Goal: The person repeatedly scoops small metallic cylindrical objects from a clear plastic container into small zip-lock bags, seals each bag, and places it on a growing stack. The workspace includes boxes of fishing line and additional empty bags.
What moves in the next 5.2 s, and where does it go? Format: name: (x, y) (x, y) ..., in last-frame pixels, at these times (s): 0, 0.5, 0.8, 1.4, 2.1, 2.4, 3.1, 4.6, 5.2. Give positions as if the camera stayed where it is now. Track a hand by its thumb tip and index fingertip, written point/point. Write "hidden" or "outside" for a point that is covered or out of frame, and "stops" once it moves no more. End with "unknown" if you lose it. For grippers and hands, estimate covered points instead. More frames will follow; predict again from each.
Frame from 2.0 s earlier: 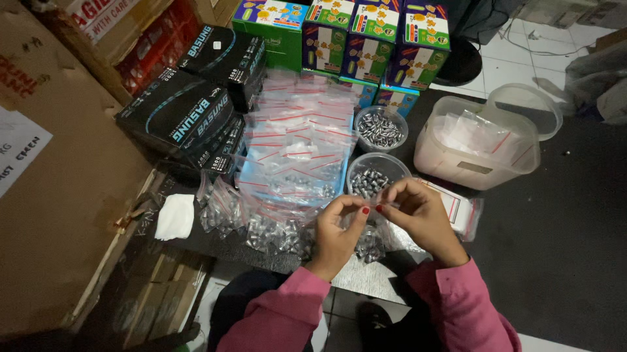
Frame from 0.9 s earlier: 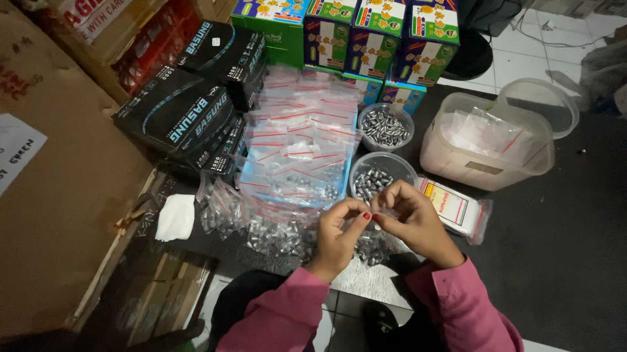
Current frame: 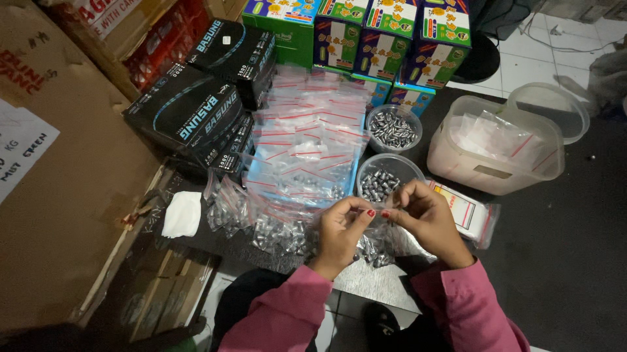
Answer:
small clear zip-lock bag: (376, 238) (375, 236) (376, 236) (432, 207) (398, 238) (399, 238) (359, 228) (366, 239) hidden
small clear zip-lock bag: hidden hidden hidden hidden hidden hidden hidden (407, 235) (423, 235)
left hand: (374, 208)/(374, 208) (374, 207)/(374, 207) (372, 208)/(371, 207) (372, 222)/(367, 214) (377, 238)/(360, 228) (374, 237)/(370, 233) (351, 216)/(350, 207) (360, 245)/(362, 231) (416, 239)/(422, 218)
right hand: (381, 215)/(401, 208) (384, 214)/(405, 205) (384, 216)/(397, 201) (449, 195)/(447, 193) (407, 245)/(405, 227) (418, 232)/(414, 228) (379, 234)/(372, 231) (407, 244)/(405, 242) (433, 229)/(426, 225)

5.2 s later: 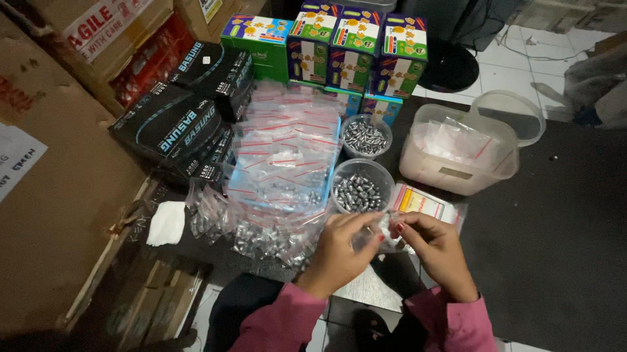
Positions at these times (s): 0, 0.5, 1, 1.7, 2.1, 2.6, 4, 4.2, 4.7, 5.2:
small clear zip-lock bag: (388, 233) (369, 236) (370, 233) (368, 234) (372, 235) (371, 236) (373, 230) (372, 235) (304, 205) (304, 205)
left hand: (379, 236)/(383, 216) (360, 220)/(362, 220) (360, 220)/(358, 214) (361, 219)/(358, 219) (365, 221)/(366, 217) (364, 225)/(369, 218) (365, 243)/(367, 195) (364, 233)/(378, 209) (308, 213)/(312, 179) (289, 189)/(320, 176)
right hand: (399, 228)/(393, 224) (373, 223)/(376, 220) (375, 221)/(373, 217) (370, 221)/(370, 219) (377, 222)/(374, 220) (376, 226)/(374, 217) (379, 222)/(376, 209) (378, 229)/(368, 214) (362, 211)/(367, 196) (334, 208)/(350, 212)

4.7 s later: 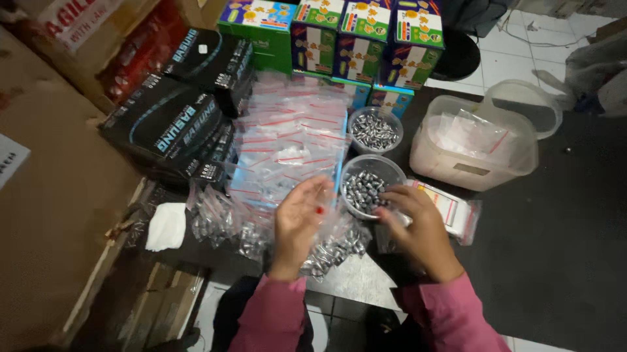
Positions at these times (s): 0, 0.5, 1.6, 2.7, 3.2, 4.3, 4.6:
small clear zip-lock bag: (315, 207) (313, 206) (357, 225) (379, 238) stops
handful of small metal cylinders: hidden (370, 191) (426, 189) (420, 201) (404, 215) (410, 204) (381, 249)
left hand: (321, 217)/(322, 179) (297, 190)/(329, 174) (339, 203)/(375, 202) (371, 221)/(392, 219) (381, 225)/(392, 222) (374, 222)/(395, 222) (376, 223)/(396, 222)
right hand: (375, 211)/(379, 195) (344, 207)/(360, 211) (434, 181)/(424, 170) (421, 200)/(413, 181) (401, 217)/(386, 202) (409, 208)/(400, 186) (404, 215)/(400, 175)

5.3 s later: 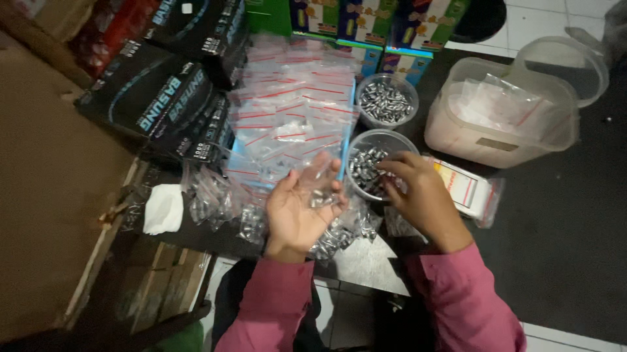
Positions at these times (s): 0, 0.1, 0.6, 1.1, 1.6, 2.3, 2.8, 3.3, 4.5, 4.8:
small clear zip-lock bag: (319, 186) (313, 184) (338, 189) (351, 195) (365, 204) (367, 207) (396, 194) (403, 194) (398, 200) (376, 209)
handful of small metal cylinders: (321, 198) (315, 198) (338, 202) (348, 209) (361, 216) (363, 220) (386, 210) (396, 212) (392, 215) (359, 219)
left hand: (295, 169)/(324, 154) (286, 171)/(315, 154) (318, 171)/(347, 159) (335, 176)/(362, 167) (361, 193)/(379, 183) (362, 195)/(381, 189) (392, 220)/(397, 198) (392, 211)/(398, 191) (397, 220)/(399, 204) (383, 209)/(384, 195)
right hand: (382, 182)/(376, 168) (368, 181)/(364, 164) (362, 184)/(361, 176) (384, 158)/(377, 147) (384, 190)/(370, 182) (377, 207)/(374, 203) (417, 176)/(421, 174) (422, 178)/(421, 185) (422, 186)/(419, 182) (400, 211)/(399, 208)

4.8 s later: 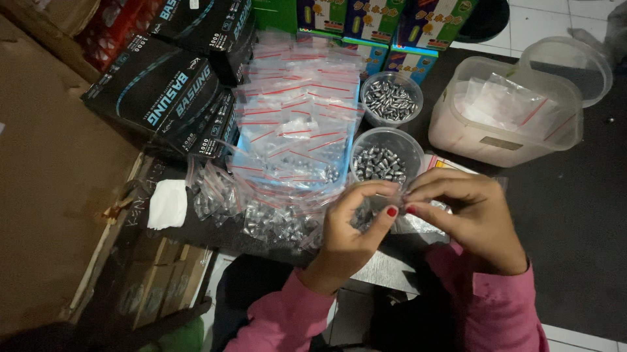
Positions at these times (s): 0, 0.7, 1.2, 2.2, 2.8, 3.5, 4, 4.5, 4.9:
small clear zip-lock bag: (384, 207) (376, 214) (370, 228) (364, 226) hidden hidden hidden hidden hidden
small clear zip-lock bag: hidden hidden hidden (399, 207) (393, 217) (394, 215) (331, 189) (326, 191) (338, 191)
handful of small metal cylinders: (367, 216) (357, 221) (358, 232) hidden hidden hidden hidden hidden hidden
left hand: (392, 207)/(393, 194) (385, 203)/(384, 204) (394, 225)/(387, 222) (365, 228)/(362, 218) (393, 213)/(399, 206) (403, 228)/(405, 192) (311, 170)/(353, 156) (301, 165)/(345, 154) (316, 165)/(356, 159)
right hand: (408, 209)/(407, 206) (390, 211)/(401, 190) (405, 228)/(420, 208) (393, 225)/(401, 220) (404, 216)/(402, 214) (405, 207)/(405, 210) (362, 193)/(378, 186) (360, 192)/(377, 191) (374, 181)/(380, 186)

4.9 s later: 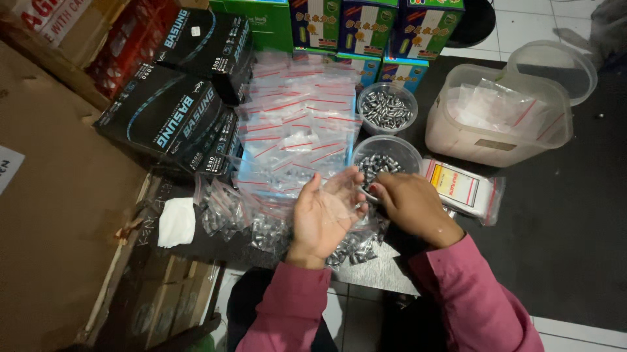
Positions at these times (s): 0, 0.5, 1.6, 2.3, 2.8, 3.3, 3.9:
small clear zip-lock bag: (340, 199) (374, 214) (377, 215) (387, 217) stops
handful of small metal cylinders: (379, 188) (408, 179) (434, 170) (403, 184) (406, 182) (400, 191) (398, 193)
left hand: (317, 175)/(355, 167) (363, 191)/(398, 194) (359, 190)/(396, 187) (373, 194)/(396, 198) (379, 195)/(403, 198) stops
right hand: (374, 188)/(381, 192) (406, 168)/(401, 168) (441, 153)/(435, 155) (401, 181)/(390, 169) (404, 180)/(408, 173) (403, 188)/(398, 185) (405, 185)/(408, 153)

